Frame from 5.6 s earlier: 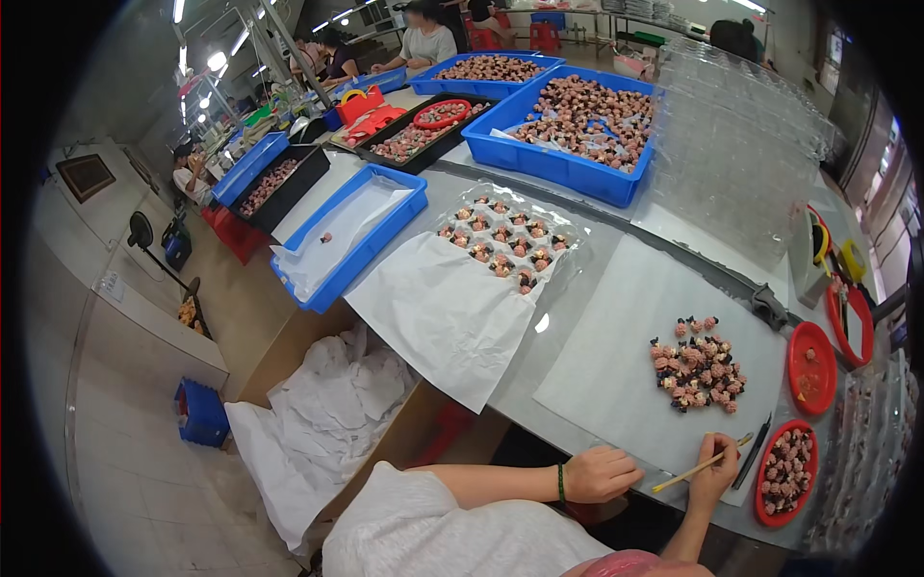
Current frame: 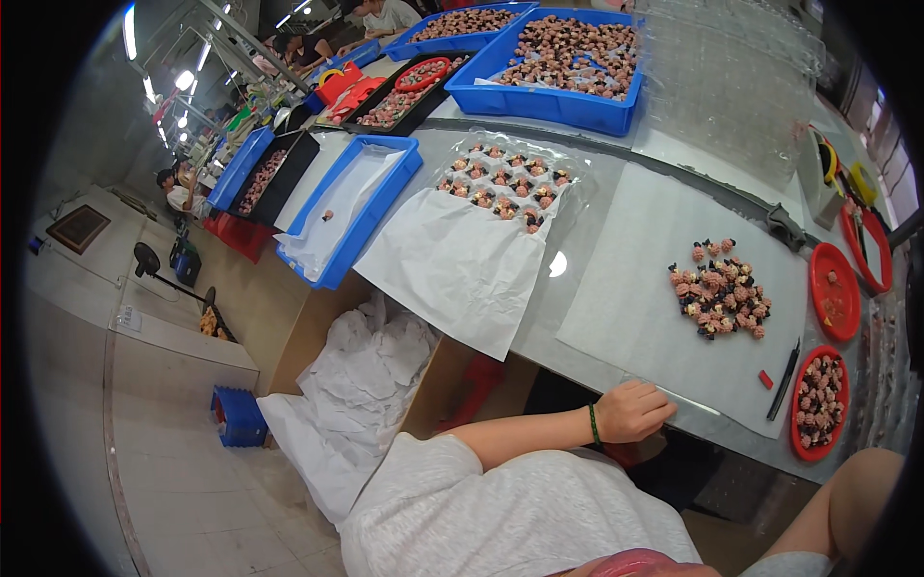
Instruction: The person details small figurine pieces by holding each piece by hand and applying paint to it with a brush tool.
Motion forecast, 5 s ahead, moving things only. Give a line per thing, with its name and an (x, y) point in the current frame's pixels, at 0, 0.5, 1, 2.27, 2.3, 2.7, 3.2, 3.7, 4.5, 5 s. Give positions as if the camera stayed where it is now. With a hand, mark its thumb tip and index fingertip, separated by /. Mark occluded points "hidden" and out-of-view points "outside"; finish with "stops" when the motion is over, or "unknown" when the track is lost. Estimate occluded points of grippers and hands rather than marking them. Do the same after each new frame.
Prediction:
wooden brush with yellow end: hidden hidden (900, 356) (730, 422) (726, 418) (728, 409) (727, 410) (727, 412) (728, 413) (724, 401)
left hand: (660, 419)/(671, 407) (660, 418)/(672, 406) (660, 417)/(672, 405) (675, 288)/(686, 275) (671, 273)/(681, 261) (667, 278)/(677, 260) (669, 281)/(680, 265) (672, 285)/(680, 274) (685, 273)/(683, 259) (689, 271)/(681, 257)

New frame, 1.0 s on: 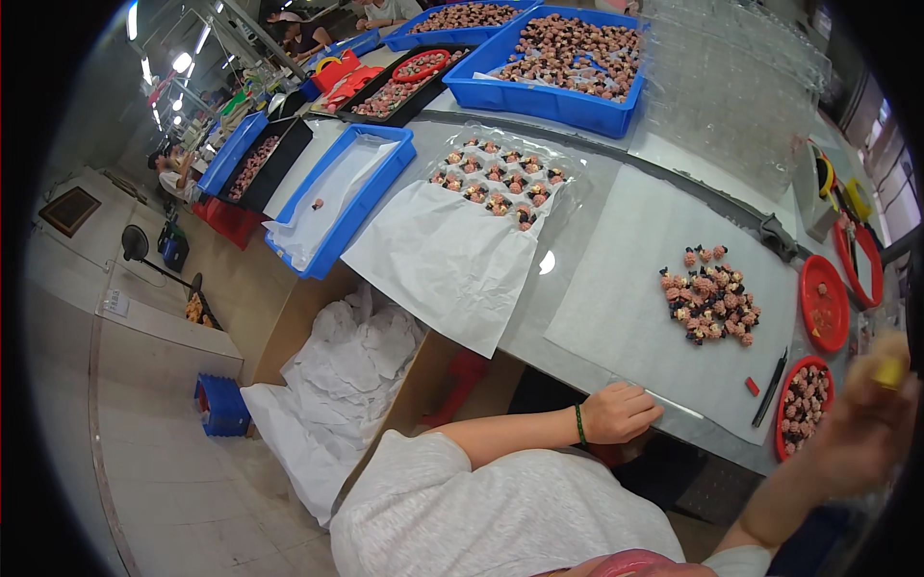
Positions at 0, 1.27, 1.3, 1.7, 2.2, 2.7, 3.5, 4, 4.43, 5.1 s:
wooden brush with yellow end: (888, 369) (715, 427) (712, 423) (714, 414) (713, 415) (712, 416) (713, 417) (710, 405) (712, 420) (704, 431)
pink-haired figurine: hidden hidden hidden hidden hidden hidden (670, 269) (671, 265) (690, 292) (689, 364)
pink-haired figurine: hidden hidden hidden hidden hidden hidden hidden hidden (670, 293) (662, 353)
left hand: (645, 419)/(658, 408) (665, 292)/(676, 280) (661, 277)/(672, 265) (657, 282)/(668, 265) (659, 285)/(670, 269) (661, 289)/(671, 279) (676, 278)/(674, 264) (680, 276)/(672, 262) (697, 297)/(690, 287) (691, 357)/(692, 353)
right hand: (871, 379)/(849, 376) (734, 382)/(717, 368) (732, 380)/(714, 367) (728, 371)/(709, 366) (728, 373)/(708, 369) (727, 371)/(707, 369) (726, 375)/(707, 371) (721, 361)/(704, 361) (718, 376)/(706, 374) (694, 379)/(703, 375)

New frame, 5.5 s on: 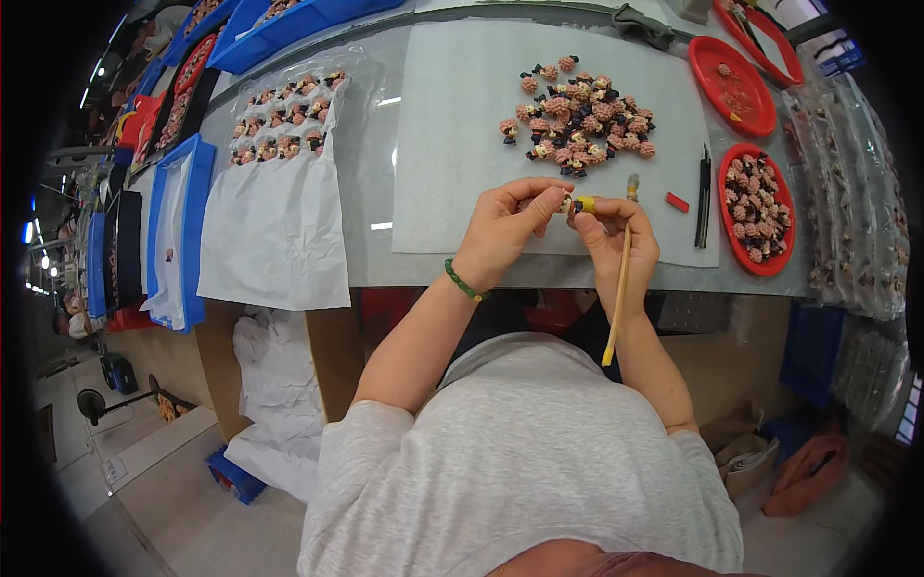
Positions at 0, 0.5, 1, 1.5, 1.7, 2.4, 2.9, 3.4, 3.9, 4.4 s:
wooden brush with yellow end: (624, 271) (615, 270) (613, 262) (615, 255) (622, 253) (636, 246) (632, 249) (628, 249) (620, 247) (620, 256)
pink-haired figurine: (570, 206) (566, 206) (557, 221) (558, 206) (559, 209) (268, 156) hidden hidden hidden (229, 181)
left hand: (558, 195)/(568, 188) (552, 204)/(564, 179) (540, 199)/(542, 175) (570, 225)/(573, 185) (569, 223)/(571, 185) (293, 159)/(276, 135) (239, 182)/(232, 181) unknown
right hand: (580, 221)/(594, 208) (577, 226)/(595, 215) (572, 225)/(583, 203) (583, 205)/(591, 197) (596, 197)/(596, 194) (616, 195)/(617, 192) (615, 198)/(616, 195) (609, 200)/(611, 197) (601, 196)/(605, 194) (599, 205)/(606, 203)

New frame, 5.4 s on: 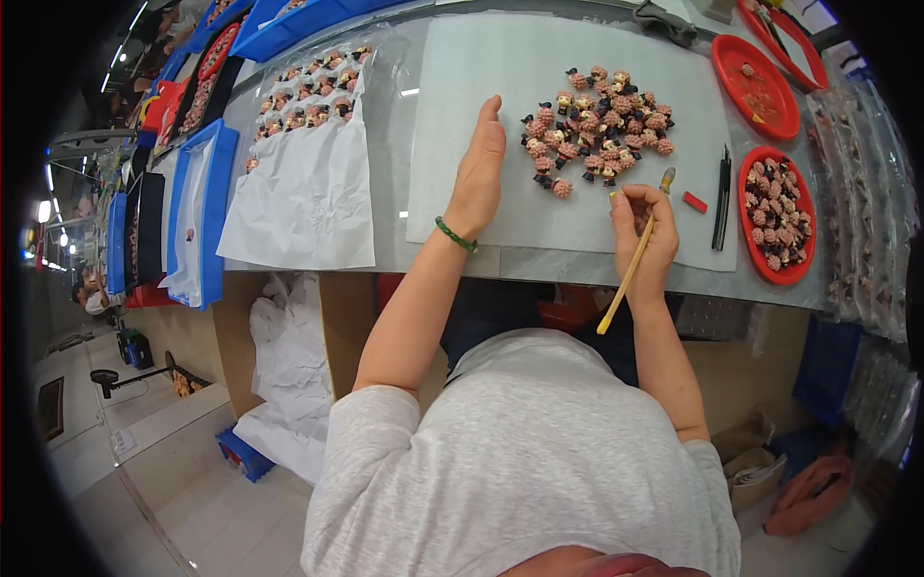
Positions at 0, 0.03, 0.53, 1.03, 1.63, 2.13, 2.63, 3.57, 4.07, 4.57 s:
wooden brush with yellow end: (638, 252) (638, 253) (644, 258) (619, 280) (613, 276) (706, 261) (682, 266) (617, 242) (637, 274) (637, 275)
pink-haired figurine: (556, 185) (556, 185) (564, 185) (572, 205) (580, 211) (571, 207) (566, 203) (552, 182) (551, 224) (559, 227)
pink-haired figurine: hidden hidden hidden (547, 169) (547, 169) (547, 169) (547, 169) (547, 169) (574, 202) (585, 205)
left hand: (499, 125)/(502, 101) (499, 128)/(501, 103) (572, 204)/(572, 179) (564, 207)/(572, 189) (558, 205)/(571, 185) (558, 203)/(571, 186) (550, 195)/(563, 181) (540, 184)/(554, 174) (559, 185)/(583, 186) (572, 190)/(593, 189)
right hand: (618, 197)/(625, 191) (618, 197)/(625, 191) (623, 201)/(632, 194) (580, 225)/(600, 208) (578, 235)/(604, 221) (662, 207)/(633, 190) (641, 199)/(624, 206) (600, 189)/(624, 208) (600, 218)/(625, 223) (600, 222)/(628, 228)

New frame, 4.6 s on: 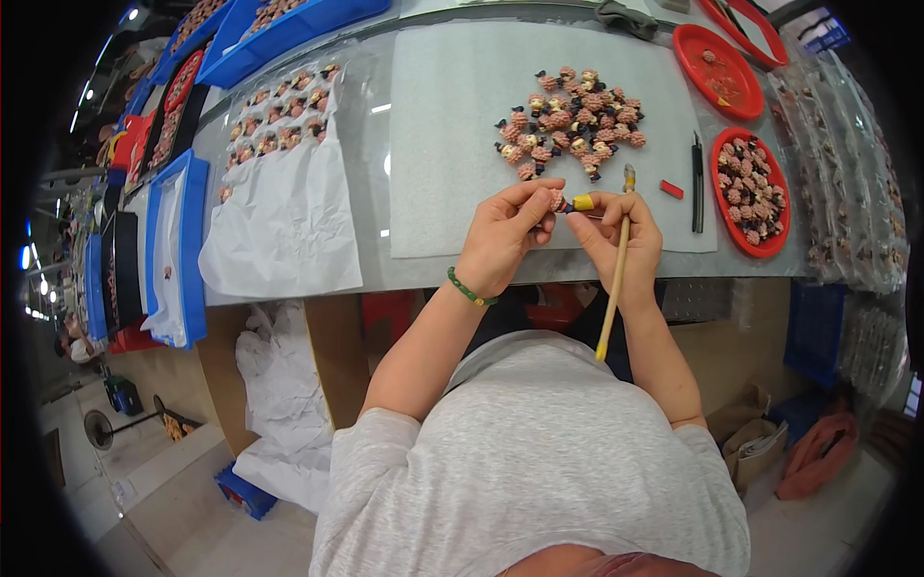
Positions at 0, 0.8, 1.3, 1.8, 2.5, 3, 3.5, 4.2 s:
wooden brush with yellow end: (619, 264) (632, 257) (634, 255) (649, 247) (634, 252) (624, 250) (634, 260) (612, 277)
pink-haired figurine: (560, 203) (574, 201) (576, 201) (428, 149) (226, 243) (166, 288) stops
pink-haired figurine: hidden hidden hidden hidden hidden (503, 128) (512, 119) (565, 215)
left hand: (546, 190)/(566, 186) (562, 189)/(575, 187) (566, 192)/(578, 186) (391, 155)/(413, 161) (75, 276)/(80, 273) (435, 117)/(444, 109) (515, 129)/(500, 119) (556, 217)/(563, 205)
right hand: (577, 218)/(605, 220) (593, 215)/(619, 214) (596, 211)/(622, 212) (617, 199)/(637, 209) (611, 211)/(626, 217) (601, 206)/(617, 214) (608, 217)/(624, 222) (571, 235)/(602, 231)

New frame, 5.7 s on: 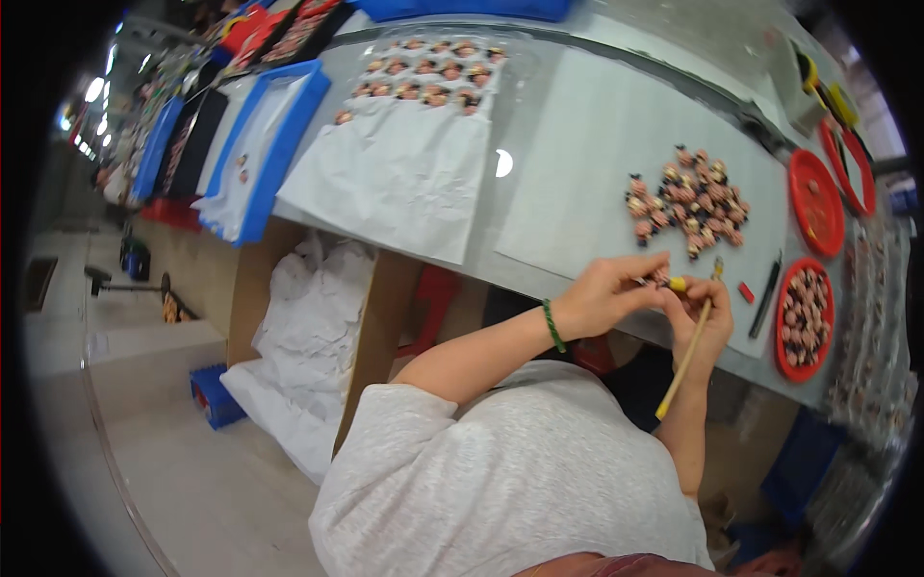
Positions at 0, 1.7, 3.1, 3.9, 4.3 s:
wooden brush with yellow end: (692, 340) hidden (690, 334) (676, 337) (699, 309)
pink-haired figurine: (660, 277) (407, 116) stops
pink-haired figurine: hidden hidden hidden (665, 277) (651, 260)

